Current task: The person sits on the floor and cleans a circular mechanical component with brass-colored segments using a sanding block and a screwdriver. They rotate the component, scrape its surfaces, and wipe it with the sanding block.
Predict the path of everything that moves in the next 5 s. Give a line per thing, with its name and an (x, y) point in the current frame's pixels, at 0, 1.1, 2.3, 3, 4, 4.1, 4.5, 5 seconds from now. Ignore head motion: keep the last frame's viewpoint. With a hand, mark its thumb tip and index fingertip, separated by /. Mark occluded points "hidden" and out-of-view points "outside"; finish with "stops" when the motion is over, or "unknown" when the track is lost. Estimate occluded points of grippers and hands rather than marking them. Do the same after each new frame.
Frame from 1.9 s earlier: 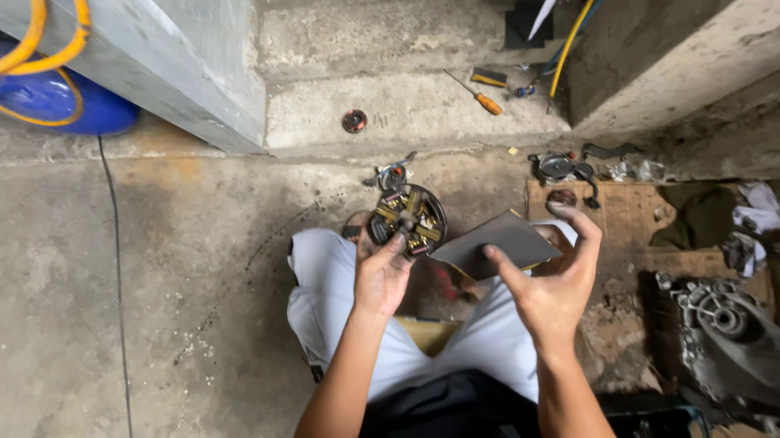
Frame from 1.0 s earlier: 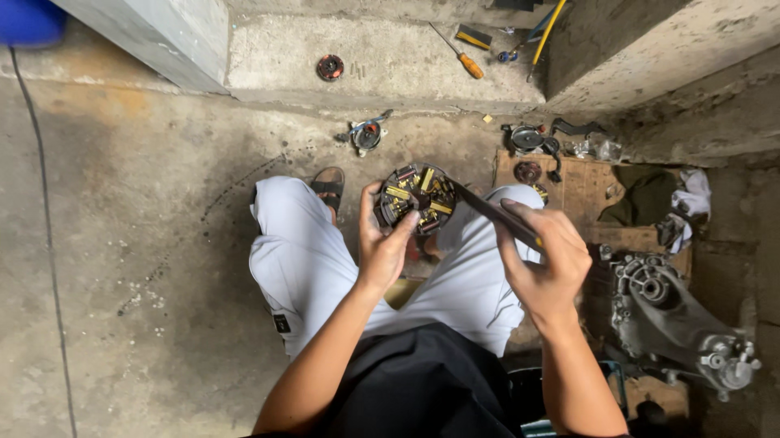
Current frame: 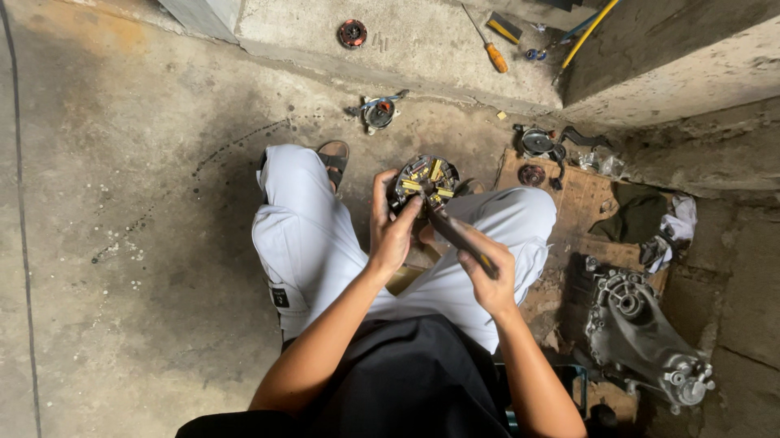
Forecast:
round brush holder with brass segments: (424, 187) (429, 192) (424, 195) (420, 197) (420, 201) (421, 202) (425, 208) (430, 222)
folded gray and yellow sandpaper: (461, 238) (451, 234) (439, 241) (418, 254) (435, 248) (421, 257) (429, 261) (444, 283)
left hand: (423, 189)/(405, 162) (430, 199)/(414, 173) (422, 201)/(406, 176) (416, 211)/(401, 187) (409, 211)/(397, 187) (409, 211)/(401, 194) (418, 220)/(406, 198) (424, 239)/(407, 211)
right hand: (455, 246)/(452, 215) (434, 236)/(441, 207) (445, 244)/(437, 214) (426, 249)/(426, 214) (434, 252)/(434, 217) (422, 258)/(423, 218) (428, 260)/(430, 223) (436, 275)/(438, 242)

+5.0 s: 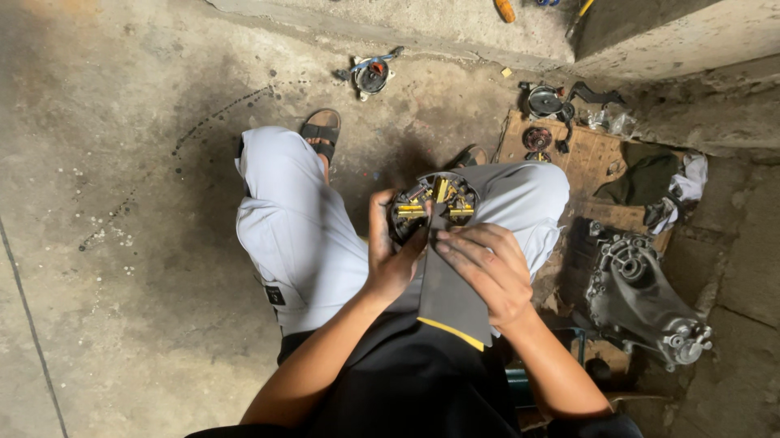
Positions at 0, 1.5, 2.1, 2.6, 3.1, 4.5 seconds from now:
folded gray and yellow sandpaper: (452, 286) (447, 283) (515, 204) (505, 210) (503, 206) (443, 265)
right hand: (443, 277)/(444, 241) (443, 272)/(441, 238) (501, 218)/(506, 202) (490, 220)/(501, 194) (505, 234)/(521, 199) (434, 296)/(437, 224)

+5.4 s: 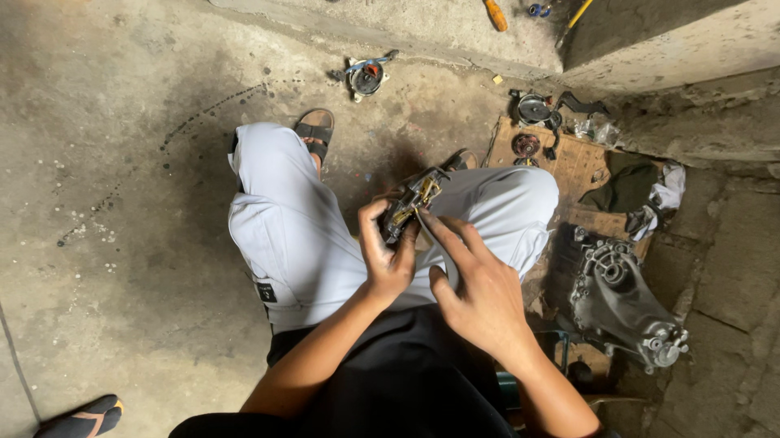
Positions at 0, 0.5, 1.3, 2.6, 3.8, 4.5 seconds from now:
round brush holder with brass segments: (412, 206) (411, 203) (419, 203) (395, 159) stops
folded gray and yellow sandpaper: (436, 253) (436, 252) (438, 248) (420, 206) stops
left hand: (416, 222)/(394, 203) (413, 220)/(393, 201) (418, 220)/(398, 201) (401, 173)/(380, 151) (405, 171)/(383, 150) (401, 175)/(380, 156)
right hand: (439, 278)/(429, 217) (438, 271)/(431, 213) (439, 270)/(434, 215) (427, 219)/(425, 175) (431, 213)/(427, 172) (422, 226)/(419, 172)

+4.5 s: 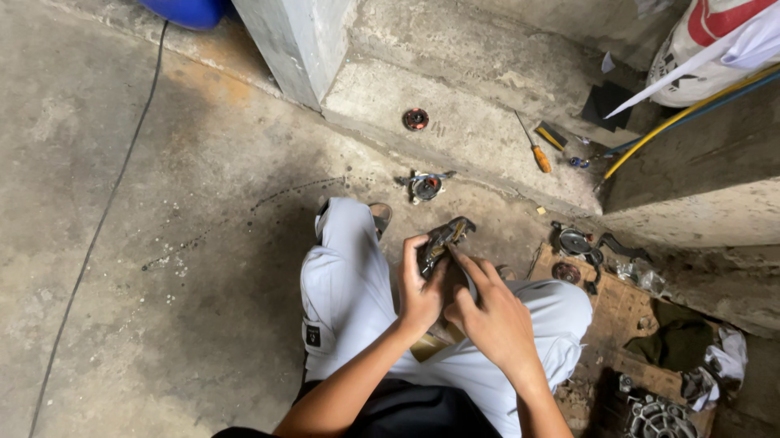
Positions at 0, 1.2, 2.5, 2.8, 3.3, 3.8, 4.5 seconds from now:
folded gray and yellow sandpaper: (458, 281) (458, 287) (457, 284) (459, 284) (466, 281) (464, 284) (509, 299)
right hand: (456, 299)/(461, 255) (460, 302)/(466, 264) (461, 295)/(460, 257) (463, 294)/(461, 256) (470, 291)/(466, 258) (467, 297)/(466, 259) (529, 310)/(509, 281)

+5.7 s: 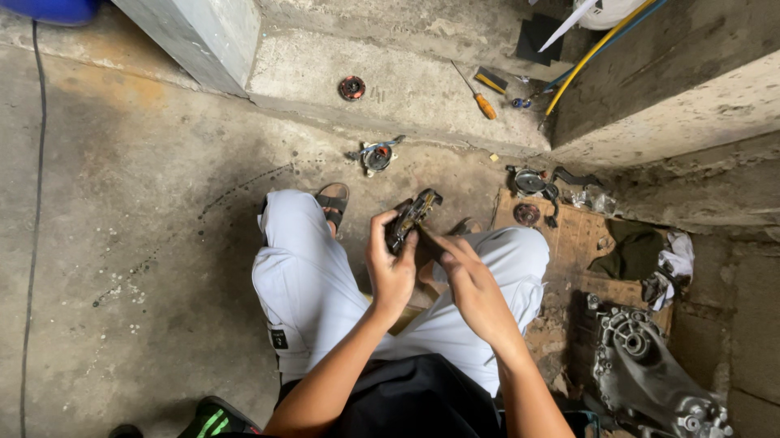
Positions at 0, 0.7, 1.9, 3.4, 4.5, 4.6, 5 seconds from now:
round brush holder with brass segments: (413, 220) (417, 222) (428, 226) stops
folded gray and yellow sandpaper: (435, 249) (435, 249) (501, 271) (453, 255) stops
left hand: (417, 231)/(401, 215) (420, 232)/(404, 213) (421, 239)/(407, 205) (436, 240)/(418, 221) stops
right hand: (450, 254)/(432, 234) (452, 256)/(436, 232) (530, 272)/(498, 241) (465, 257)/(454, 233) (467, 255)/(449, 242) (468, 256)/(448, 253) (465, 255)/(446, 253)

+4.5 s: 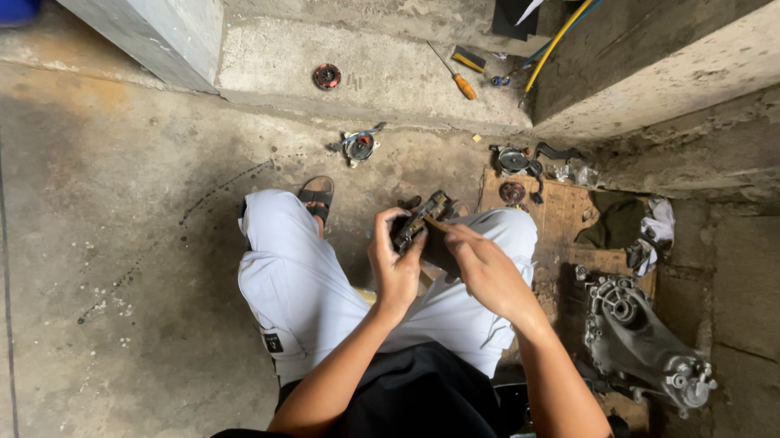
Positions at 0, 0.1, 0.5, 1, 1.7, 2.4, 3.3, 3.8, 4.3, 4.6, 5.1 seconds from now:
round brush holder with brass segments: (422, 220) (420, 220) (419, 220) (411, 213) (430, 223) (427, 222) (436, 237) (418, 252) (408, 254) (418, 252) (419, 252)
folded gray and yellow sandpaper: (441, 246) (440, 245) (439, 245) (474, 250) (453, 260) (450, 256) (497, 248) (469, 260) (472, 245) (450, 217) (455, 214)
left hand: (424, 230)/(405, 213) (423, 230)/(405, 212) (422, 229)/(401, 213) (403, 235)/(392, 200) (417, 263)/(407, 208) (417, 260)/(408, 216) (416, 260)/(414, 212) (405, 263)/(395, 231) (401, 262)/(388, 235) (407, 269)/(395, 235) (409, 268)/(398, 234)
right hand: (459, 241)/(439, 229) (459, 242)/(439, 240) (457, 241)/(437, 240) (463, 272)/(467, 232) (440, 286)/(436, 251) (434, 291)/(431, 255) (510, 269)/(518, 198) (475, 274)/(464, 196) (446, 263)/(450, 248) (427, 271)/(427, 251) (427, 271)/(430, 251)

